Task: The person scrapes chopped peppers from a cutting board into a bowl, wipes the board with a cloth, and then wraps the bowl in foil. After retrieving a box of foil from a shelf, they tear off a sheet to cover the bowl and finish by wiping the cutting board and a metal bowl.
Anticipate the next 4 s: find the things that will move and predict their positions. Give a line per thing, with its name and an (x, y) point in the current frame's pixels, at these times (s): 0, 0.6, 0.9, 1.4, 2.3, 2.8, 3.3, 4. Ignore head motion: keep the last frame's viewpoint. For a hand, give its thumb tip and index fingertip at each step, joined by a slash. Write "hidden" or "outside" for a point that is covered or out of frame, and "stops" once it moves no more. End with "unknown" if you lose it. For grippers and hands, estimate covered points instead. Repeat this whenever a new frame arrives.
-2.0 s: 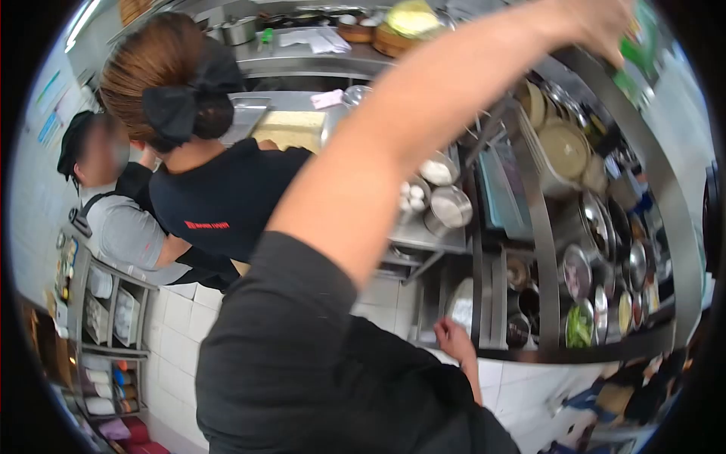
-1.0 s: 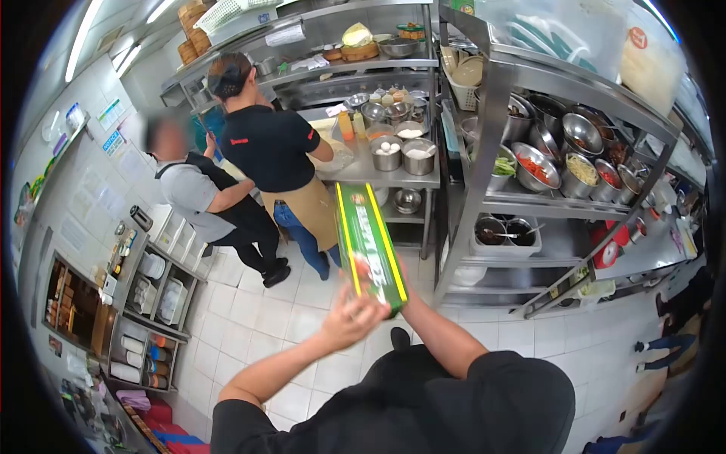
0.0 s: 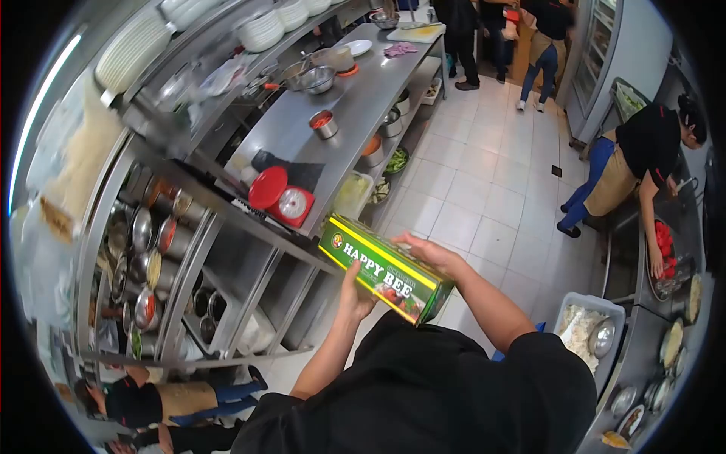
green Happy Bee foil box: (383, 270) (380, 97) (375, 88) (374, 81) (372, 60) (365, 79) (366, 76) (372, 63)
left hand: (356, 261)/(371, 256) (371, 92)/(374, 106) (371, 85)/(376, 98) (373, 85)/(377, 94) (344, 65)/(333, 70) (360, 85)/(357, 87) (361, 82)/(357, 84) (363, 58)/(363, 59)
right hand: (403, 234)/(388, 247) (461, 158)/(458, 166) (447, 120)/(448, 127) (400, 66)/(408, 78) (389, 53)/(385, 53) (388, 70)/(380, 70) (378, 64)/(377, 65) (388, 39)/(387, 39)

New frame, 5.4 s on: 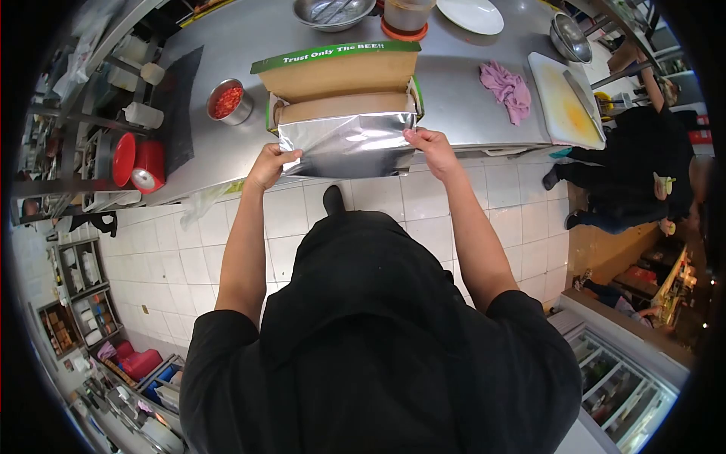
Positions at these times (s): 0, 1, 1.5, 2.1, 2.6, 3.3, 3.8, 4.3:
left hand: (299, 152)/(300, 152) (303, 143)/(304, 144) (298, 139)/(298, 136) (303, 141)/(303, 140) stops
right hand: (408, 133)/(407, 140) (400, 126)/(398, 132) (399, 126)/(398, 135) (398, 133)/(395, 136) (394, 139)/(397, 142) (391, 143)/(394, 147) stops

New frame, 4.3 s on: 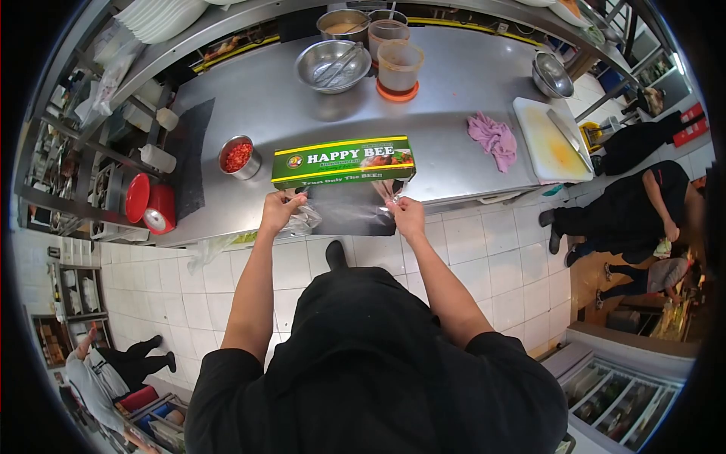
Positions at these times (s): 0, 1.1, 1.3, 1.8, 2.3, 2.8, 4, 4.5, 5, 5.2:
aluminum foil sheet: (344, 210) (334, 226) (335, 224) (326, 217) (296, 236) (257, 241) (232, 148) (238, 159) stops
left hand: (304, 198)/(303, 199) (278, 219)/(282, 216) (256, 220)/(271, 219) (306, 247)/(308, 240) (269, 256)/(273, 246) (216, 245)/(220, 235) (229, 155)/(225, 134) (243, 168)/(235, 137) (244, 174)/(234, 140) (247, 175)/(234, 141)
right hand: (387, 204)/(391, 209) (392, 221)/(392, 218) (395, 213)/(394, 209) (379, 233)/(376, 223) (331, 235)/(323, 229) (277, 192)/(266, 193) (240, 144)/(241, 126) (245, 142)/(250, 137) (251, 146)/(253, 146) (248, 143)/(256, 141)

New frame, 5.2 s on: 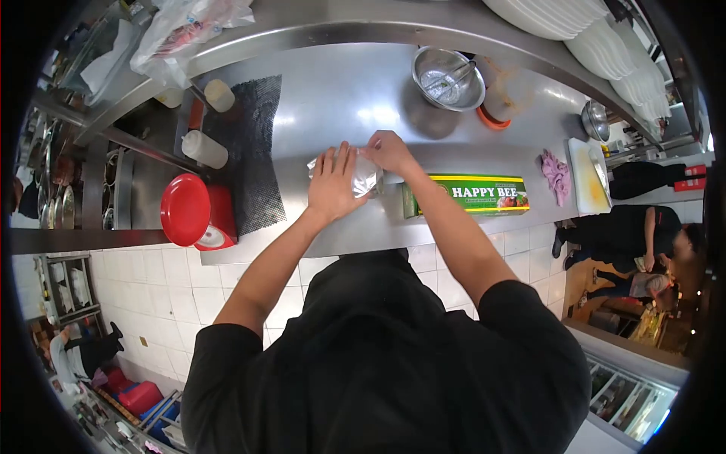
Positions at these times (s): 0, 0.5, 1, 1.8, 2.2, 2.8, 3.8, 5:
aluminum foil sheet: (358, 174) (353, 184) (356, 179) (357, 186) stops
left hand: (369, 194)/(352, 149) (371, 190)/(348, 141) (370, 188)/(349, 145) (372, 192)/(348, 151) (380, 187)/(338, 156) (376, 193)/(346, 155) (372, 194)/(346, 153) (374, 197)/(354, 157)

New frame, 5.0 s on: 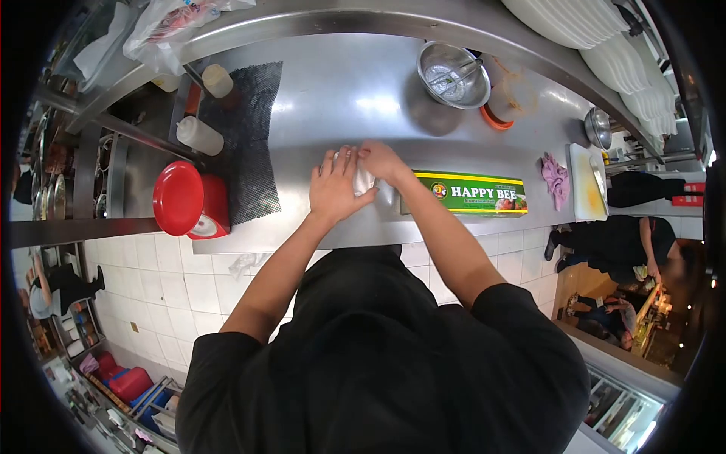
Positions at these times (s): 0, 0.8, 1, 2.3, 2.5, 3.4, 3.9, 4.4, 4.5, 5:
green Happy Bee foil box: (466, 194) (466, 194) (466, 194) (466, 194) (466, 194) (441, 197) (314, 270) (149, 339) (130, 331) (73, 279)
aluminum foil sheet: (358, 178) (348, 169) (359, 178) (363, 184) (356, 184) (345, 187) stops
left hand: (372, 192)/(353, 150) (374, 200)/(357, 159) (376, 198)/(357, 158) (371, 204)/(353, 161) (377, 211)/(365, 166) (428, 256)/(401, 224) (305, 318)/(307, 299) (146, 369)/(143, 345) (128, 359)/(127, 335) (72, 294)/(74, 275)
right hand: (359, 154)/(361, 154) (367, 162)/(366, 161) (367, 156)/(366, 158) (363, 168)/(364, 170) (380, 170)/(385, 161) (467, 224)/(462, 181) (334, 317)/(316, 282) (165, 390)/(130, 354) (149, 387)/(113, 353) (78, 320)/(59, 301)

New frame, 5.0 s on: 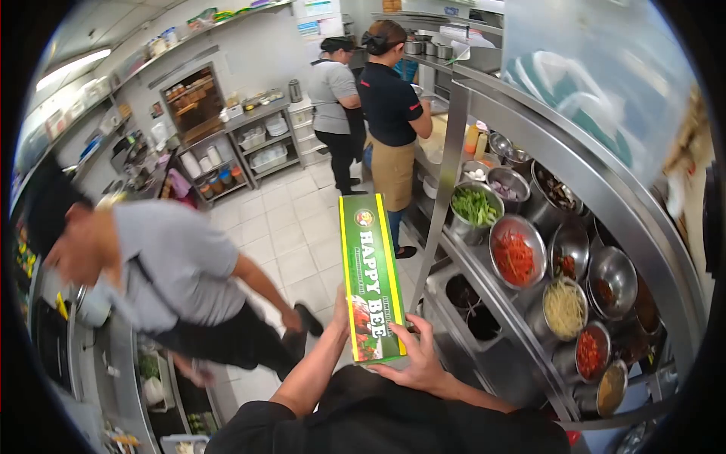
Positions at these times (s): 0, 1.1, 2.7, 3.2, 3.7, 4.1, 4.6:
green Happy Bee foil box: (370, 278) (540, 31) hidden hidden hidden hidden hidden
left hand: (346, 280)/(377, 281) (532, 24)/(551, 33) unknown
right hand: (375, 368)/(395, 324) (481, 16)/outside unknown

